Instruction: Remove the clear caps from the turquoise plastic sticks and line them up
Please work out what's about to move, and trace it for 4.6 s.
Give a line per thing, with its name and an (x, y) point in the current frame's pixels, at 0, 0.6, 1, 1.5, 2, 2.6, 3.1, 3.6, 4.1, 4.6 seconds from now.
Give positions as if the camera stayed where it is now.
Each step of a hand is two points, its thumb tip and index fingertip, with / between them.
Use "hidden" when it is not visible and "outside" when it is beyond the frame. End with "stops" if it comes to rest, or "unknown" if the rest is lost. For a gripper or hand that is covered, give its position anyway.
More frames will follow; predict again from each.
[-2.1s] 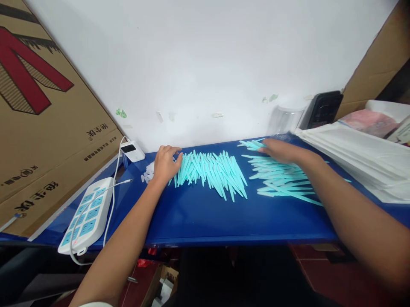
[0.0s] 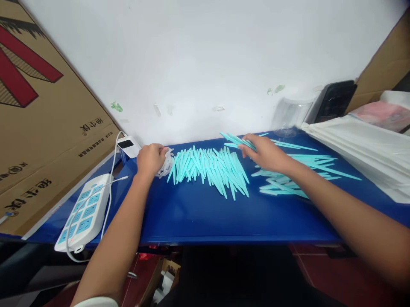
bunch of turquoise plastic sticks: (240, 142) (225, 162) (224, 162) (239, 147) (242, 145) (223, 157) (219, 161) (241, 151) (227, 165) (231, 167)
left hand: (170, 149)/(168, 152) (207, 156)/(208, 160) (216, 165)/(212, 169) (177, 146)/(176, 149) (167, 154)/(163, 153) (222, 158)/(223, 173) (214, 149)/(216, 162) (212, 158)/(206, 171) (218, 157)/(218, 157) (227, 169)/(224, 171)
right hand: (240, 147)/(246, 153) (227, 165)/(238, 175) (224, 166)/(236, 177) (237, 149)/(245, 161) (241, 148)/(247, 158) (219, 156)/(225, 171) (216, 162)/(222, 175) (232, 150)/(236, 162) (223, 172)/(229, 170) (224, 175)/(226, 172)

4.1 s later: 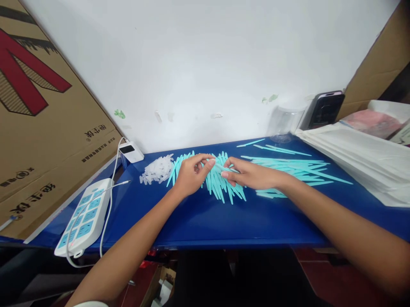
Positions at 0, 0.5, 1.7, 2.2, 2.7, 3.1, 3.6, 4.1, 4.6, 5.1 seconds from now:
bunch of turquoise plastic sticks: (224, 170) (227, 172) (235, 150) (237, 159) (246, 166) (245, 164) (240, 175) (239, 164) (245, 160) (242, 162)
left hand: (215, 162)/(215, 162) (224, 174)/(221, 176) (171, 145)/(172, 148) (165, 158)/(163, 159) (179, 154)/(178, 156) (213, 168)/(212, 170) (217, 173)/(217, 174) (209, 171)/(200, 178) (212, 170)/(211, 172) (221, 179)/(226, 179)
right hand: (220, 176)/(226, 175) (221, 179)/(223, 176) (236, 151)/(245, 159) (239, 156)/(240, 161) (240, 155)/(239, 157) (242, 150)/(239, 153) (230, 161)/(232, 166) (232, 162)/(239, 173) (242, 163)/(247, 168) (241, 166)/(235, 163)

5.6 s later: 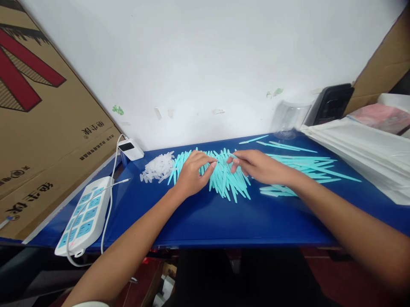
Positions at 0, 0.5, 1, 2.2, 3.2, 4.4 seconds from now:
bunch of turquoise plastic sticks: (236, 159) (232, 169) (252, 167) hidden hidden hidden
bunch of turquoise plastic sticks: hidden hidden hidden (268, 156) (251, 144) (230, 163)
left hand: (216, 165)/(219, 163) (221, 169)/(219, 171) (182, 149)/(180, 156) (158, 154)/(154, 157) (183, 149)/(182, 154) (208, 158)/(207, 165)
right hand: (234, 160)/(233, 170) (225, 174)/(237, 181) (237, 150)/(244, 165) (272, 167)/(273, 160) (243, 147)/(252, 155) (229, 167)/(241, 169)

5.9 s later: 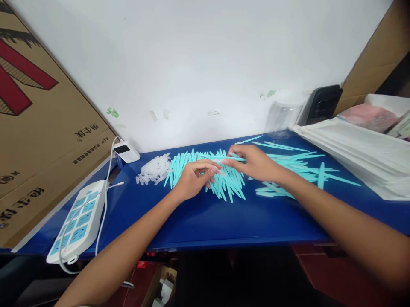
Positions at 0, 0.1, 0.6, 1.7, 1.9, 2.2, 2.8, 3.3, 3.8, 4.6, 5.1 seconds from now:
bunch of turquoise plastic sticks: (227, 159) (226, 160) (222, 158) (246, 165) (247, 163) (247, 161) (240, 155) (231, 171) (243, 166) hidden hidden
left hand: (219, 168)/(221, 176) (218, 167)/(221, 174) (212, 160)/(214, 164) (162, 155)/(158, 158) (162, 155)/(158, 158) (161, 155)/(156, 158) (161, 155)/(156, 158) (220, 173)/(219, 175) (172, 157)/(168, 162) (161, 158)/(153, 162) (162, 155)/(156, 157)
right hand: (224, 160)/(237, 163) (223, 162)/(236, 164) (225, 160)/(231, 165) (238, 149)/(241, 149) (240, 148)/(242, 148) (236, 155)/(240, 152) (236, 153)/(239, 164) (221, 174)/(231, 181) (230, 152)/(231, 151) (263, 147)/(269, 148) (262, 149)/(271, 155)

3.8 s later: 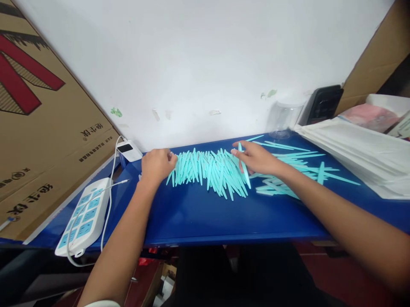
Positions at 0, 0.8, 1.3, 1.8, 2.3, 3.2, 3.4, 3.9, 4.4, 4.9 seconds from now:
bunch of turquoise plastic sticks: hidden hidden (262, 147) (263, 138) (266, 146) (258, 142) (261, 143) (261, 140) (234, 161) (241, 155)
left hand: (174, 156)/(170, 161) (163, 157)/(156, 161) (164, 154)/(158, 156) (165, 147)/(163, 151) (167, 147)/(165, 151) (183, 153)/(180, 160) (188, 155)/(184, 162) (190, 156)/(185, 163) (208, 163)/(209, 162) (187, 149)/(187, 155)
right hand: (230, 152)/(232, 150) (264, 147)/(270, 147) (263, 149)/(272, 155) (267, 142)/(267, 141) (264, 157)/(268, 156) (256, 149)/(267, 155) (263, 150)/(267, 151) (258, 147)/(266, 148) (231, 168)/(239, 171) (233, 164)/(245, 169)

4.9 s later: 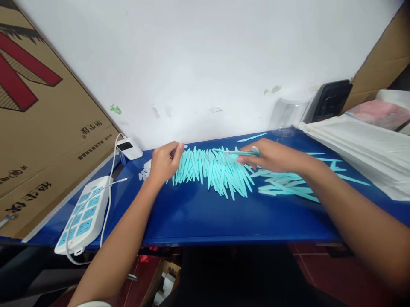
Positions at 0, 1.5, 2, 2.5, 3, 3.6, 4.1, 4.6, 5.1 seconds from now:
bunch of turquoise plastic sticks: (242, 153) (236, 156) (228, 167) (226, 163) (241, 141) (241, 146) stops
pile of clear plastic caps: (146, 171) (146, 171) (146, 171) (146, 171) (146, 171) (146, 171) (165, 164) (161, 166) (161, 169)
left hand: (186, 147)/(186, 154) (178, 148)/(176, 153) (215, 170)/(214, 159) (209, 165)/(213, 161) (164, 140)/(164, 149) (167, 147)/(165, 159) (176, 163)/(167, 146) (167, 160)/(161, 150) (168, 156)/(172, 153)
right hand: (234, 164)/(247, 169) (227, 166)/(236, 174) (223, 173)/(231, 174) (233, 167)/(235, 170) (253, 149)/(252, 148) (247, 151)/(249, 153) stops

